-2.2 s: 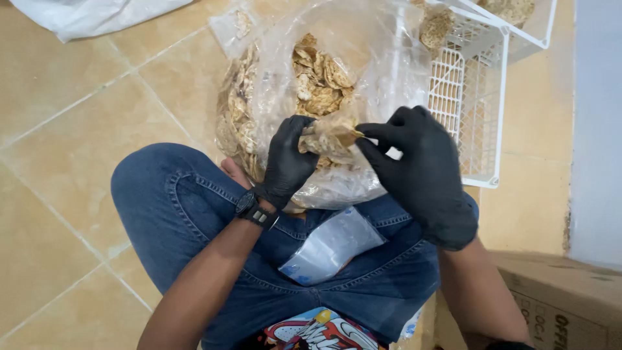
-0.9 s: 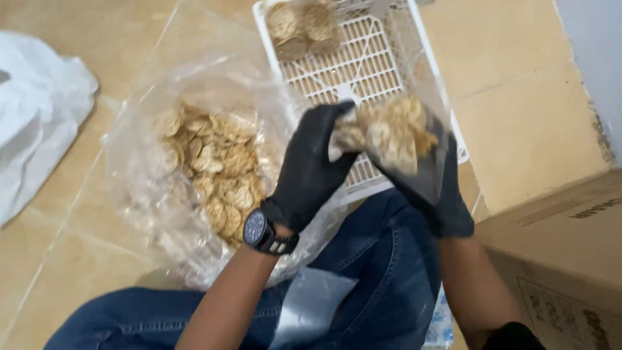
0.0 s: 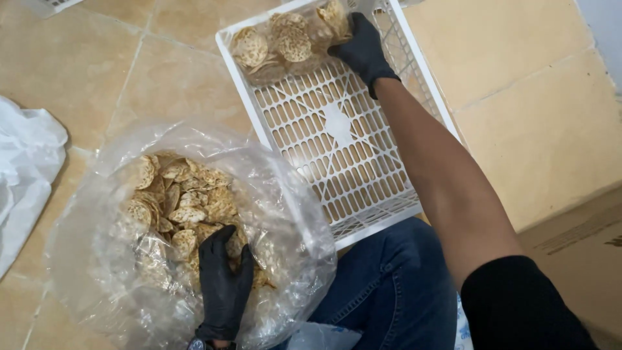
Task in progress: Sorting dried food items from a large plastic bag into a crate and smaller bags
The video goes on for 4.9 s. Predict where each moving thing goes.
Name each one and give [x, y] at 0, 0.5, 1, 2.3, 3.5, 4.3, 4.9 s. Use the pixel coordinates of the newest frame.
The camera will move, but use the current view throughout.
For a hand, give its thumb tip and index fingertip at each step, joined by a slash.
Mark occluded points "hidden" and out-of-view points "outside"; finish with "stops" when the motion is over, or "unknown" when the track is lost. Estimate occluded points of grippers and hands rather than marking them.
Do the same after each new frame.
small clear bag packed with chips: [333, 23] [334, 37] stops
small clear plastic bag: hidden hidden hidden outside [237, 324] [229, 321] [226, 314]
left hand: [245, 250]/[231, 229] [244, 250]/[229, 232] [196, 262]/[183, 247] [249, 305]/[246, 291] [221, 318]/[217, 322] [210, 300]/[204, 306] [197, 313]/[208, 317]
right hand: [329, 51]/[345, 26] [337, 59]/[371, 21] [361, 148]/[364, 139] outside outside/[186, 317] [224, 297]/[235, 311] [227, 285]/[237, 288]

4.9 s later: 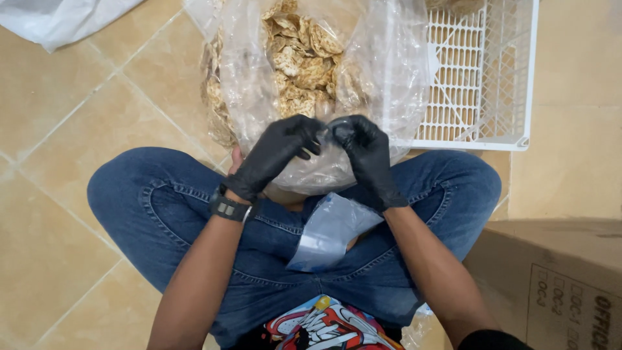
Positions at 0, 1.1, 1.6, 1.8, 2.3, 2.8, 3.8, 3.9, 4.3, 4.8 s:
small clear plastic bag: [328, 148] [313, 145] [308, 144] [313, 145] [321, 141] [321, 144] [321, 146] [321, 147] [312, 140] [315, 177]
pale round speckled chip: hidden hidden [399, 105] [388, 148] [394, 131] [373, 125] [323, 133] hidden hidden hidden
left hand: [322, 125]/[315, 141] [304, 130]/[294, 140] [318, 134]/[305, 135] [320, 134]/[306, 137] [305, 135]/[309, 136] [312, 137]/[321, 138] [322, 146]/[319, 130] [321, 146]/[316, 128] [315, 137]/[312, 117] [308, 140]/[321, 129]
right hand: [332, 129]/[339, 135] [334, 131]/[337, 130] [420, 115]/[419, 114] [410, 145]/[410, 143] [420, 132]/[413, 132] [400, 115]/[389, 109] [330, 133]/[332, 133] [329, 130]/[330, 129] [326, 135]/[323, 134] [317, 199]/[309, 181]

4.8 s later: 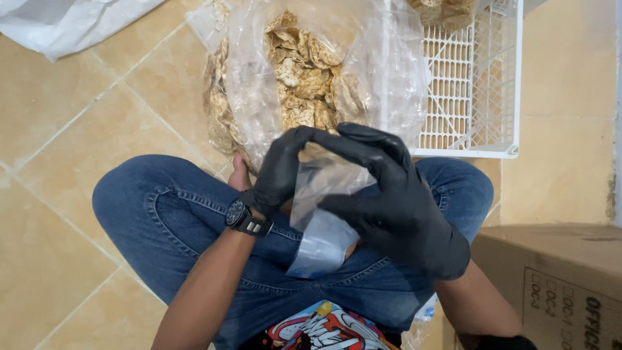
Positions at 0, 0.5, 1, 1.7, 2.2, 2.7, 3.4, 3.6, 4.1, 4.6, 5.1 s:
small clear plastic bag: [319, 182] [307, 188] [314, 149] [318, 142] [325, 144] [322, 148] [330, 159] [332, 158] [328, 156] [331, 156] [328, 150]
curled pale chip: hidden hidden hidden hidden [369, 169] [336, 156] [411, 145] [395, 134] [366, 154] [353, 136] [333, 130]
left hand: [310, 148]/[322, 137] [318, 150]/[328, 143] [322, 141]/[312, 131] [307, 139]/[304, 126] [319, 143]/[312, 131] [320, 149]/[318, 136] [328, 154]/[312, 153] [329, 153]/[315, 153] [327, 153]/[317, 151] [329, 153]/[321, 150] [312, 135]/[313, 136]
right hand: [324, 201]/[317, 184] [318, 208]/[298, 201] [394, 104]/[387, 93] [341, 106]/[355, 104] [374, 166]/[379, 159] [346, 158]/[349, 152] [427, 142]/[423, 144] [415, 132]/[411, 132] [378, 140]/[371, 147] [368, 128]/[362, 129] [352, 136]/[348, 126]

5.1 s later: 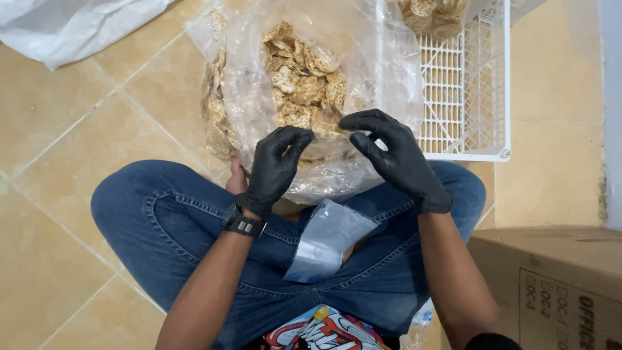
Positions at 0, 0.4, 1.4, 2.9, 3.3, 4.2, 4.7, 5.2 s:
small clear plastic bag: [325, 151] [319, 139] [316, 139] [308, 145] [312, 136] [315, 147] [323, 148] [327, 150]
flat golden chip: hidden hidden hidden hidden hidden [331, 151] [365, 125] [363, 120]
left hand: [309, 136]/[311, 137] [306, 136]/[309, 127] [317, 145]/[308, 129] [317, 151]/[307, 129] [317, 141]/[312, 133] [325, 148]/[320, 135] stops
right hand: [348, 136]/[344, 126] [344, 129]/[339, 127] [376, 117]/[368, 97] [338, 100]/[336, 77] [338, 96]/[342, 86] [341, 150]/[346, 144] [381, 123]/[384, 123] [379, 121]/[385, 117]

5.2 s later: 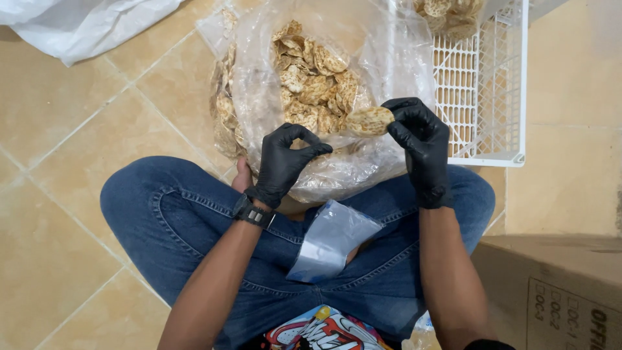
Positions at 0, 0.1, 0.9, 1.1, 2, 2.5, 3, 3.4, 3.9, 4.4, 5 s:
small clear plastic bag: [332, 151] [333, 151] [330, 145] [329, 145] [327, 150] [326, 150] [328, 150] [326, 151] [323, 144] [320, 137] [321, 147]
flat golden chip: [369, 121] [367, 123] [348, 119] [349, 118] [347, 133] [359, 130] [355, 135] [354, 137] [325, 137] hidden hidden
left hand: [333, 147]/[318, 144] [332, 145]/[320, 143] [322, 135]/[326, 132] [321, 133]/[326, 130] [327, 141]/[315, 136] [326, 139]/[313, 135] [325, 137]/[313, 135] [326, 139]/[313, 135] [315, 127]/[321, 127] [325, 140]/[318, 124] [319, 138]/[312, 135]
right hand: [385, 122]/[392, 118] [382, 123]/[390, 118] [365, 113]/[367, 108] [367, 113]/[371, 108] [365, 127]/[371, 128] [376, 125]/[383, 130] [370, 129]/[379, 133] [368, 131]/[375, 134] [329, 129]/[337, 128] [334, 129]/[338, 127] [350, 118]/[346, 113]

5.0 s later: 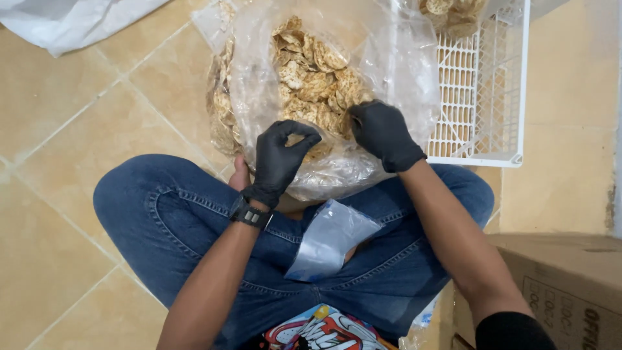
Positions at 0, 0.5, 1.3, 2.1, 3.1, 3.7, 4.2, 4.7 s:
small clear plastic bag: [323, 146] [324, 144] [330, 145] [323, 138] [314, 135] [319, 142] stops
thin golden chip: hidden hidden hidden hidden [343, 75] [357, 122] [335, 131] [330, 130]
left hand: [320, 137]/[313, 134] [321, 134]/[309, 139] [322, 133]/[315, 135] [310, 120]/[316, 119] [314, 126]/[306, 123] [318, 130]/[308, 127] [314, 128]/[306, 127] [313, 128]/[306, 127]
right hand: [350, 117]/[347, 111] [349, 112]/[365, 99] [375, 103]/[378, 99] [356, 100]/[349, 98] [348, 88]/[354, 80] [363, 126]/[369, 133] [350, 131]/[354, 137] [344, 127]/[347, 131]

